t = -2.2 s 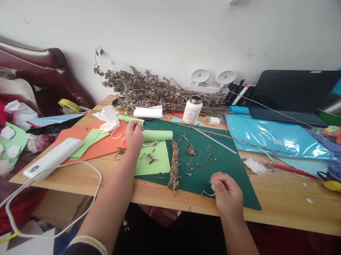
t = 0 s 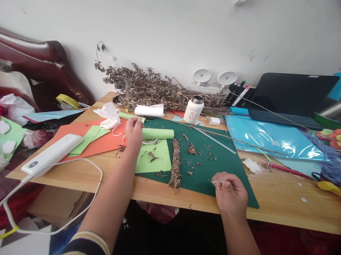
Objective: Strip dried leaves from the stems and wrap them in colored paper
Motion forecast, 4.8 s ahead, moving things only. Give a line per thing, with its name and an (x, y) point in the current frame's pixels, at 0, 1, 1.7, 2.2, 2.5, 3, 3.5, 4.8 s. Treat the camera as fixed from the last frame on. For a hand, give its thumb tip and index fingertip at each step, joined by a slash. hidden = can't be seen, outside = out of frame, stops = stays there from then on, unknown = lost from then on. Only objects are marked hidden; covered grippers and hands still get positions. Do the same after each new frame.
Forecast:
thin white tape strip: (217, 182) (223, 185) (217, 185) (212, 177) (214, 181) hidden hidden hidden
right hand: (225, 181)/(221, 182) (233, 177)/(224, 186) (222, 178)/(215, 186) (215, 176)/(212, 173) (214, 180)/(213, 181) (213, 178)/(208, 172) (209, 179)/(207, 176) (209, 181)/(205, 181)

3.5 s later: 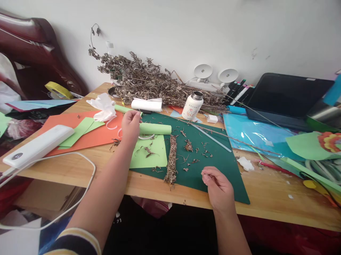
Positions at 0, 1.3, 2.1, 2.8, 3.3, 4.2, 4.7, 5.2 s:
right hand: (205, 176)/(203, 173) (204, 178)/(201, 178) (210, 174)/(207, 180) (200, 179)/(194, 177) (201, 182)/(200, 194) (195, 177)/(192, 174) (197, 176)/(193, 176) (196, 178)/(192, 179)

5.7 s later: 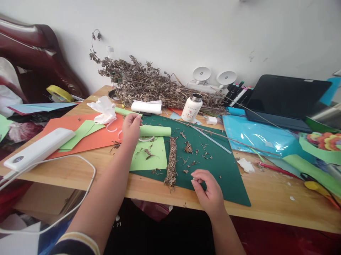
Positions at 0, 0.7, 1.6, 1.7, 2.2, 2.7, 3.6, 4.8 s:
left hand: (140, 117)/(140, 118) (139, 116)/(140, 118) (170, 143)/(177, 141) (168, 143)/(178, 141) (172, 139)/(176, 135) (165, 142)/(178, 138) (173, 141)/(176, 143) (175, 145)/(176, 146)
right hand: (195, 181)/(194, 179) (196, 183)/(194, 190) (192, 132)/(190, 139) (190, 132)/(194, 142) (193, 137)/(193, 128) (172, 188)/(173, 168) (174, 180)/(172, 174) (172, 176)/(167, 171)

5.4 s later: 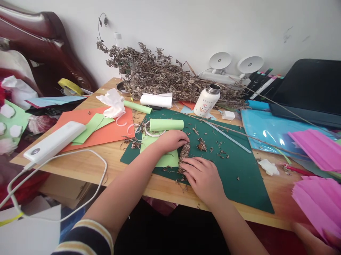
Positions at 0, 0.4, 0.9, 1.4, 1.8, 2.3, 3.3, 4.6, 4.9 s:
left hand: (186, 142)/(189, 144) (184, 142)/(190, 145) (185, 142)/(190, 145) (186, 140)/(189, 143) (187, 140)/(191, 143) (178, 131)/(184, 133) (179, 125)/(180, 124) (205, 132)/(199, 134) (202, 139)/(205, 134)
right hand: (186, 171)/(180, 167) (187, 167)/(181, 163) (187, 162)/(182, 160) (185, 167)/(180, 164) (181, 175)/(181, 163) (218, 126)/(216, 128) (204, 137)/(201, 133) (208, 128)/(204, 131) (210, 135)/(208, 135)

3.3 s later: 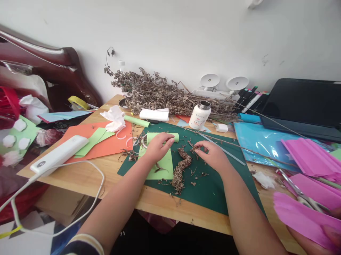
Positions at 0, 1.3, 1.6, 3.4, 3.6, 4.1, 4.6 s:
small pink paper piece: hidden (252, 175) (252, 175) (252, 175) (252, 175) (222, 196) (211, 221)
left hand: (173, 139)/(174, 138) (197, 146)/(193, 147) (195, 152)/(198, 147) outside outside outside (198, 234)/(193, 203)
right hand: (197, 150)/(194, 146) (200, 142)/(197, 144) (203, 148)/(201, 148) (239, 238)/(229, 227) (247, 223)/(246, 210) (226, 200)/(218, 190) (207, 227)/(202, 209)

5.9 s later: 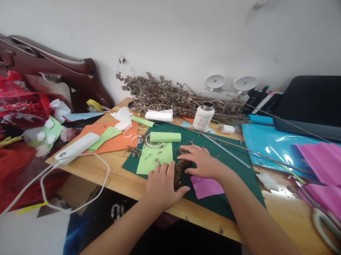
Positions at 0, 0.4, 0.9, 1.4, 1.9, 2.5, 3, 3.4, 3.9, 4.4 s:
roll of dried leaves: (180, 169) (182, 163) (189, 153) (224, 181) (211, 182) (208, 182) (205, 176) (213, 172) (210, 176) (186, 165)
small pink paper piece: (207, 186) (207, 186) (207, 186) (207, 186) (214, 194) (213, 195) (212, 187) (213, 186) (211, 184) (186, 174)
left hand: (187, 187)/(174, 163) (180, 171)/(175, 166) (185, 160)/(183, 154) (228, 188)/(216, 180) (213, 190)/(199, 178) (203, 186)/(199, 181) (212, 187)/(204, 166) (216, 177)/(205, 172) (212, 175)/(203, 173) (187, 165)/(179, 166)
right hand: (188, 168)/(178, 158) (187, 164)/(183, 161) (198, 155)/(196, 142) (227, 183)/(221, 175) (220, 186)/(214, 180) (216, 185)/(212, 182) (212, 178)/(207, 173) (214, 173)/(216, 174) (205, 151)/(202, 144) (193, 152)/(188, 149)

